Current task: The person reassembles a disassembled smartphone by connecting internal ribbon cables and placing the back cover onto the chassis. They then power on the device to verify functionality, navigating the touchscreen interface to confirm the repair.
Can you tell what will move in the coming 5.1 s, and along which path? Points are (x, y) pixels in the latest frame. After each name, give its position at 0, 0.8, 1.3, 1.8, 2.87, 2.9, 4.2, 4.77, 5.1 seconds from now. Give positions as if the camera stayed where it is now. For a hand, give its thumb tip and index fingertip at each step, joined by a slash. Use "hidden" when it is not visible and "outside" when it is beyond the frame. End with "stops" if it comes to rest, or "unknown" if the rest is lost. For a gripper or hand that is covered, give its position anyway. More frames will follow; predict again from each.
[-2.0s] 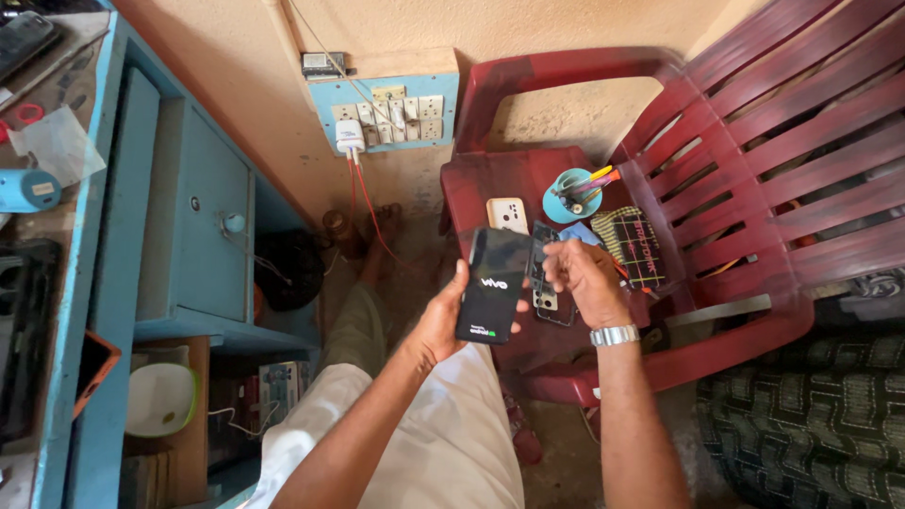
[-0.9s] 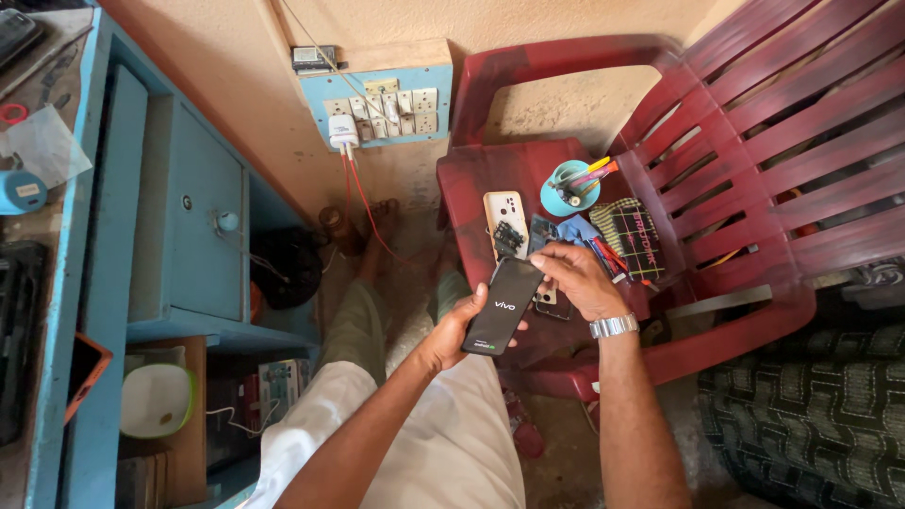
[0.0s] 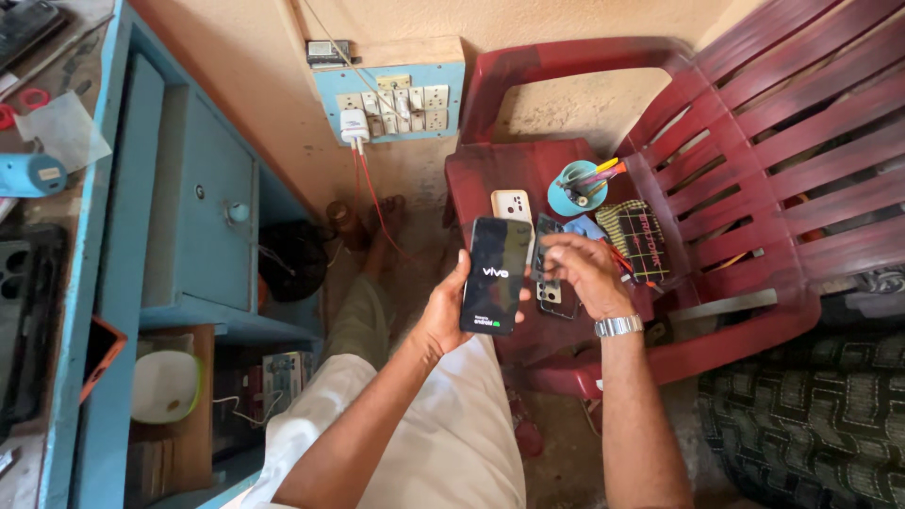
black Vivo smartphone: (495, 276) (483, 244) (479, 248) (496, 258) (532, 278) (531, 277) (509, 275) (516, 289) (484, 271)
left hand: (458, 249)/(514, 258) (442, 223)/(507, 230) (438, 227)/(499, 227) (450, 235)/(524, 244) (490, 247)/(559, 252) (489, 246)/(558, 251) (466, 247)/(532, 247) (480, 261)/(538, 263) (447, 249)/(501, 244)
right hand: (553, 248)/(538, 241) (513, 302)/(510, 305) (534, 265)/(529, 273) (484, 324)/(521, 277) (631, 309)/(627, 290) (633, 308)/(629, 290) (625, 306)/(625, 296) stops

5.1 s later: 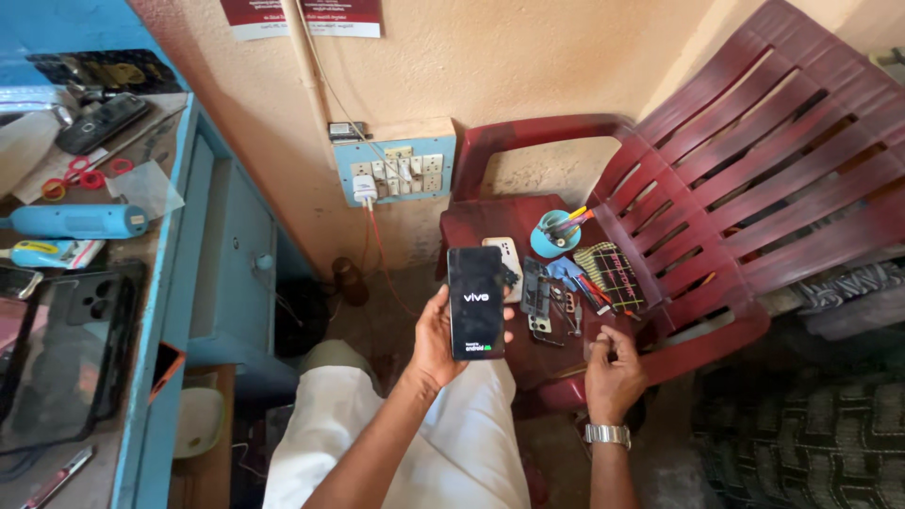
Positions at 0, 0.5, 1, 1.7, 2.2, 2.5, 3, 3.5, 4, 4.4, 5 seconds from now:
black Vivo smartphone: (477, 303) (492, 311) (498, 332) (502, 349) (496, 343) (500, 338) (499, 340) (496, 342) (502, 347) (508, 353) (506, 353)
left hand: (443, 284)/(489, 278) (459, 294)/(508, 288) (469, 310)/(516, 310) (470, 325)/(519, 327) (467, 318)/(517, 319) (469, 313)/(518, 316) (468, 320)/(515, 321) (463, 320)/(513, 321) (473, 326)/(520, 335) stops
right hand: (603, 334)/(603, 326) (603, 333)/(603, 323) (560, 347)/(562, 335) (554, 354)/(553, 344) (555, 351)/(553, 343) (558, 347)/(558, 338) (558, 352)/(558, 343) (559, 353)/(560, 345) (538, 361)/(530, 339) (540, 361)/(541, 350) (541, 361)/(541, 346)

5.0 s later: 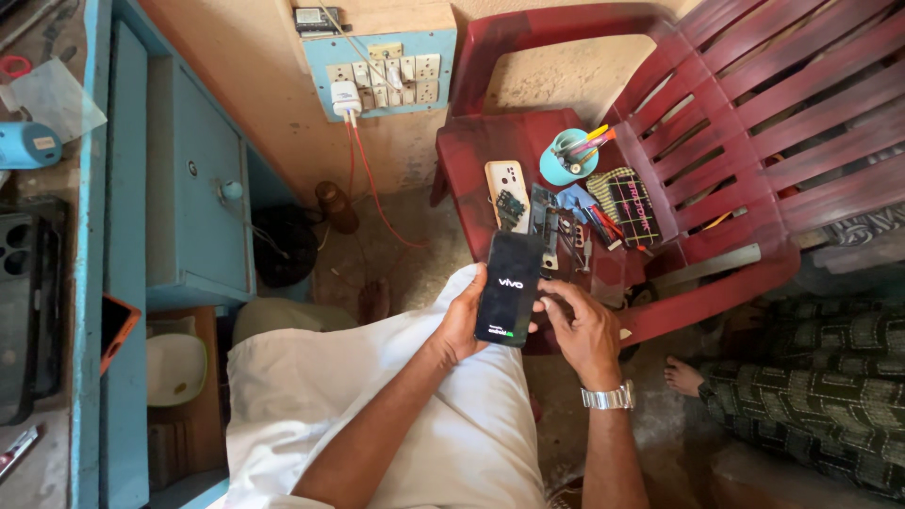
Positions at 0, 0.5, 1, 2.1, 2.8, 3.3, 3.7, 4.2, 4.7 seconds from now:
right hand: (547, 300)/(547, 284) (549, 302)/(551, 293) (547, 299)/(551, 292) (550, 302)/(557, 299) (563, 297)/(576, 277) (564, 296)/(572, 284) stops

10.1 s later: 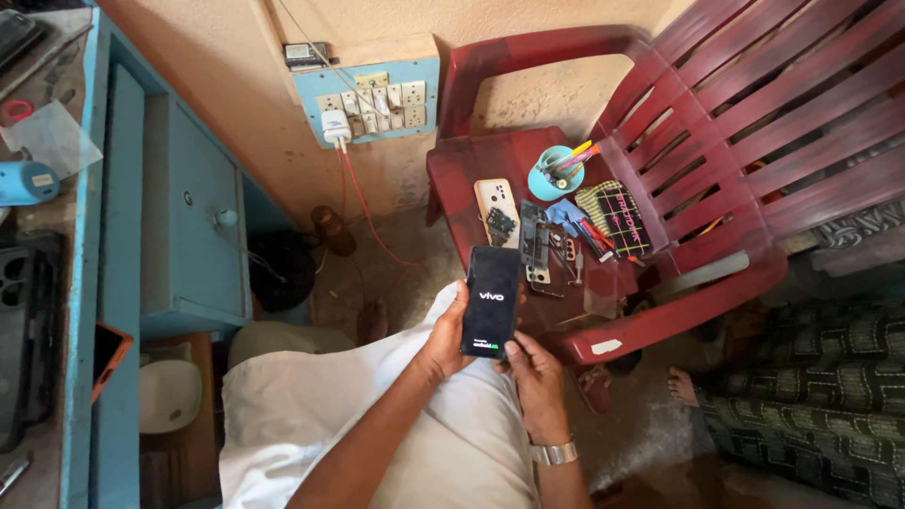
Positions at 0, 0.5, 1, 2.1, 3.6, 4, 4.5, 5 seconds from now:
black Vivo smartphone: (491, 301) (498, 291) (497, 296) (502, 301) (504, 300) (504, 298) (498, 289) (510, 279)
left hand: (456, 281)/(510, 286) (523, 320)/(478, 269) (508, 328)/(488, 274) (518, 334)/(491, 275) (520, 334)/(491, 272) (523, 332)/(491, 272) (469, 278)/(504, 283) (475, 261)/(524, 266)
right hand: (507, 345)/(500, 330) (517, 336)/(518, 321) (527, 321)/(519, 308) (528, 304)/(517, 301) (532, 304)/(518, 302) (532, 305)/(517, 302) (525, 301)/(514, 295) (596, 284)/(600, 281)

